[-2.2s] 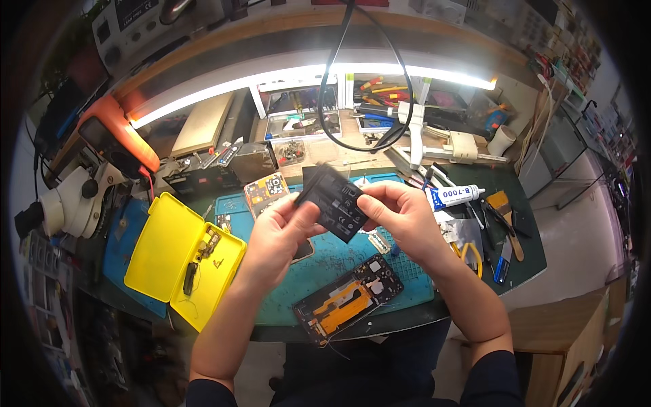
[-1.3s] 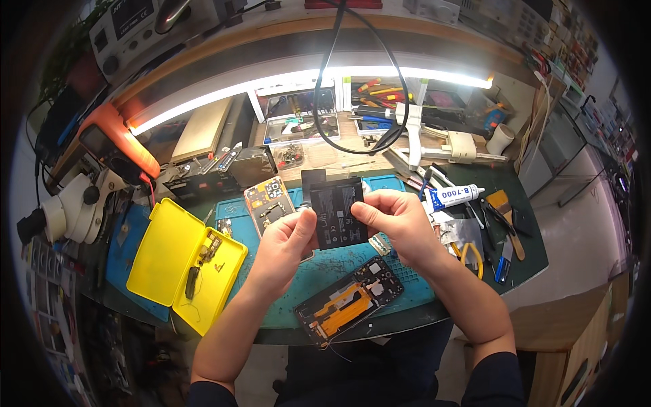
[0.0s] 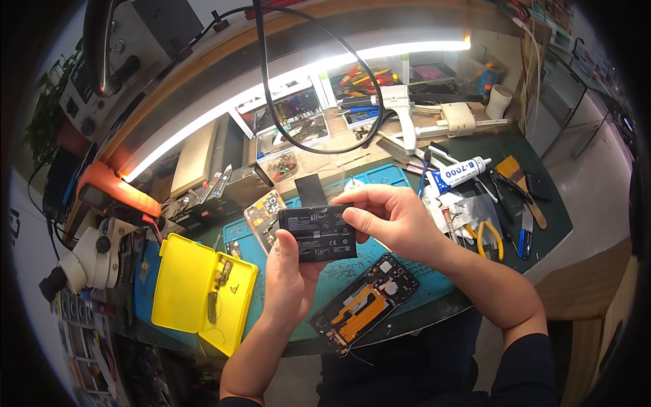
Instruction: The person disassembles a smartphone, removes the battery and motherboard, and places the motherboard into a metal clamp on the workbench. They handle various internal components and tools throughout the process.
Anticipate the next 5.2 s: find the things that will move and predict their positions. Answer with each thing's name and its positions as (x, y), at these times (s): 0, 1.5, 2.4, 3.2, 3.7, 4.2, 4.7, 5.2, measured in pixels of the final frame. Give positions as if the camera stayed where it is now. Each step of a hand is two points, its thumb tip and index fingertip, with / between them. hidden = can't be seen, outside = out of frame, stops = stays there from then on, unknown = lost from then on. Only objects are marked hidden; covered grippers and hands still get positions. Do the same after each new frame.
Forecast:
black phone battery: (317, 233) (334, 221) (344, 176) (407, 144) (389, 181) (341, 269) (373, 286) (373, 286)
black phone frame with orange flex cables: (365, 303) (365, 303) (365, 303) (339, 271) (320, 243) (250, 228) (256, 232) (243, 230)
left hand: (276, 229)/(319, 214) (344, 251)/(343, 239) (348, 276)/(329, 254) (316, 241)/(336, 232) (265, 227)/(326, 208) (196, 227)/(254, 191) (208, 225)/(260, 188) (191, 228)/(232, 185)
right hand: (345, 216)/(333, 208) (340, 216)/(348, 219) (360, 173)/(353, 165) (421, 124)/(404, 117) (388, 161)/(370, 170) (347, 293)/(327, 249) (360, 263)/(356, 241) (335, 248)/(315, 225)

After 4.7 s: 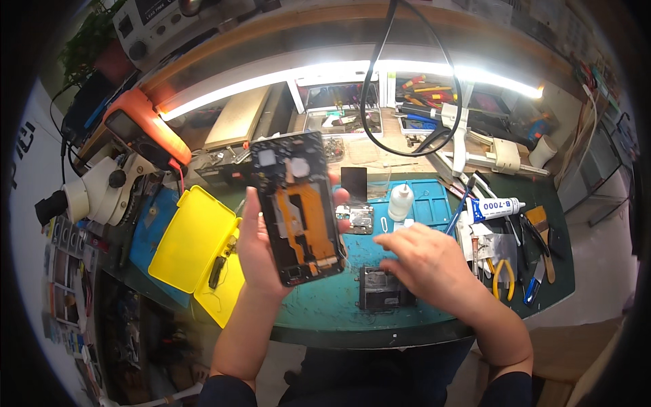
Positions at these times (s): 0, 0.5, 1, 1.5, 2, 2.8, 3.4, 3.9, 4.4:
black phone frame with orange flex cables: (298, 210) (283, 203) (288, 203) (326, 222) (357, 245) (363, 253) (365, 254) stops
left hand: (247, 188)/(315, 166) (227, 187)/(284, 154) (234, 183)/(293, 155) (276, 187)/(349, 175) (311, 216)/(365, 211) (324, 218)/(377, 217) (325, 219)/(379, 220) (328, 223)/(375, 226) (330, 226)/(377, 229)
right hand: (385, 267)/(387, 245) (363, 246)/(351, 218) (474, 258)/(470, 237) (556, 327)/(570, 305) (385, 240)/(378, 213) (384, 253)/(371, 229) (385, 251)/(373, 229) (376, 245)/(380, 219) (384, 242)/(383, 216)

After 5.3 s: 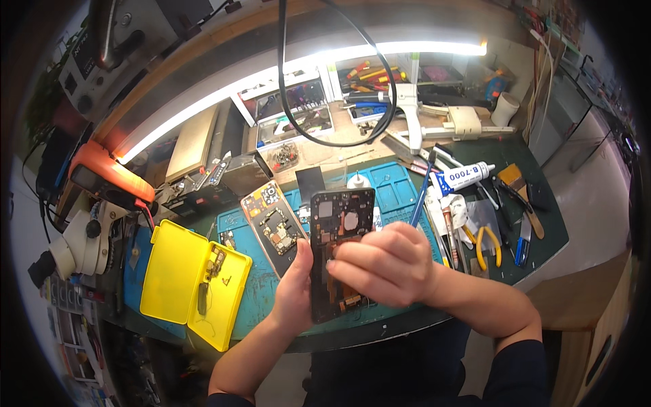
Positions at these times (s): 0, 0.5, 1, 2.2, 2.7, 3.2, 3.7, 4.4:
black phone frame with orange flex cables: (342, 253) (343, 254) (340, 251) (335, 250) (333, 251) (317, 244) (316, 242) (316, 238)
left hand: (285, 240)/(346, 231) (294, 239)/(348, 230) (296, 234)/(350, 227) (282, 229)/(340, 218) (282, 230)/(337, 218) (270, 221)/(329, 203) (266, 221)/(327, 203) (270, 224)/(313, 202)
right hand: (352, 272)/(337, 261) (350, 278)/(337, 268) (348, 253)/(335, 229) (356, 240)/(340, 227) (365, 236)/(348, 222) (355, 281)/(334, 280) (355, 279)/(342, 275) (360, 224)/(351, 203)

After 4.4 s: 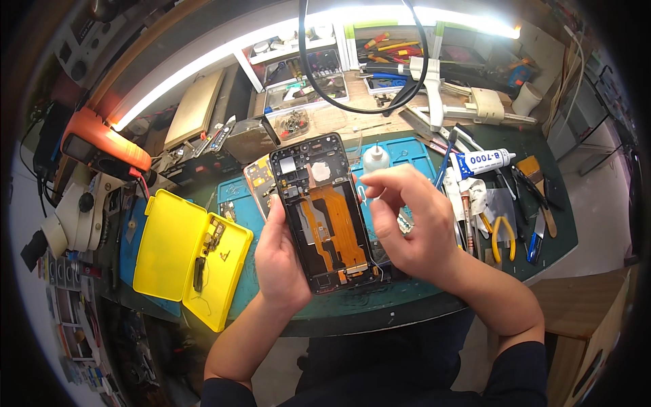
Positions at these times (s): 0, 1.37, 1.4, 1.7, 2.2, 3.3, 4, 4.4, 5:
black phone frame with orange flex cables: (323, 214) (331, 188) (326, 187) (295, 179) (290, 178) (312, 187) stops
left hand: (273, 196)/(322, 173) (322, 213)/(326, 192) (320, 213)/(322, 191) (295, 206)/(293, 182) (289, 202)/(287, 179) (270, 199)/(316, 182) (265, 199)/(313, 181) unknown
right hand: (375, 202)/(367, 177) (367, 195)/(360, 178) (365, 196)/(357, 179) (354, 221)/(340, 209) (356, 223)/(350, 210) (357, 220)/(353, 200) stops

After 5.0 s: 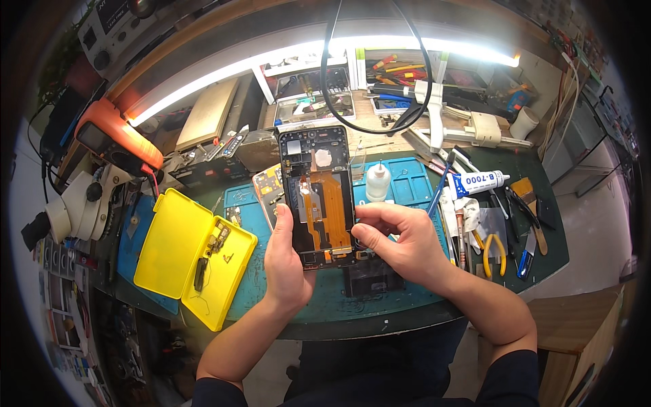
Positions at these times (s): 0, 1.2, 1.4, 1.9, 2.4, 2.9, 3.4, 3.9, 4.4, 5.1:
black phone frame with orange flex cables: (317, 198) (323, 216) (325, 218) (323, 218) (324, 217) (325, 217) (346, 214) (333, 239) (325, 256) (318, 258)
left hand: (277, 207)/(319, 192) (306, 201)/(348, 188) (311, 201)/(347, 189) (313, 202)/(348, 189) (313, 202)/(348, 189) (312, 202)/(349, 190) (185, 367)/(152, 306) outside (206, 262)/(202, 254) (222, 232)/(225, 220)
right hand: (356, 233)/(354, 214) (368, 239)/(363, 224) (369, 238)/(365, 225) (367, 238)/(363, 225) (367, 239)/(363, 224) (368, 240)/(363, 224) (383, 229)/(372, 209) (368, 248)/(359, 226) (362, 262)/(352, 247) (355, 264)/(345, 245)

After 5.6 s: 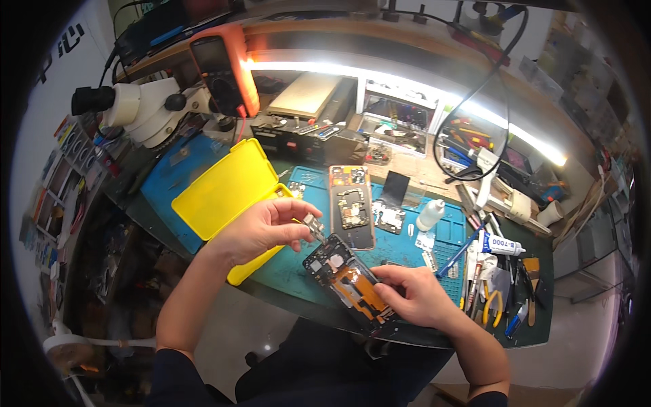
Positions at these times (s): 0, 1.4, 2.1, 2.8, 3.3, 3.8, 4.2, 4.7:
black phone frame with orange flex cables: (352, 285) (368, 291) stops
small circuit board: (314, 228) (399, 242) (405, 239) stops
left hand: (307, 232)/(319, 215) (387, 237)/(394, 228) (386, 241)/(396, 235) (385, 235)/(393, 234) (386, 241)/(393, 233) (384, 242)/(391, 227) (385, 241)/(392, 219) (387, 241)/(394, 224)
right hand: (380, 288)/(370, 274) (406, 251)/(405, 232) (411, 248)/(414, 239) (410, 247)/(413, 236) (412, 250)/(411, 234) (412, 248)/(415, 230) stops

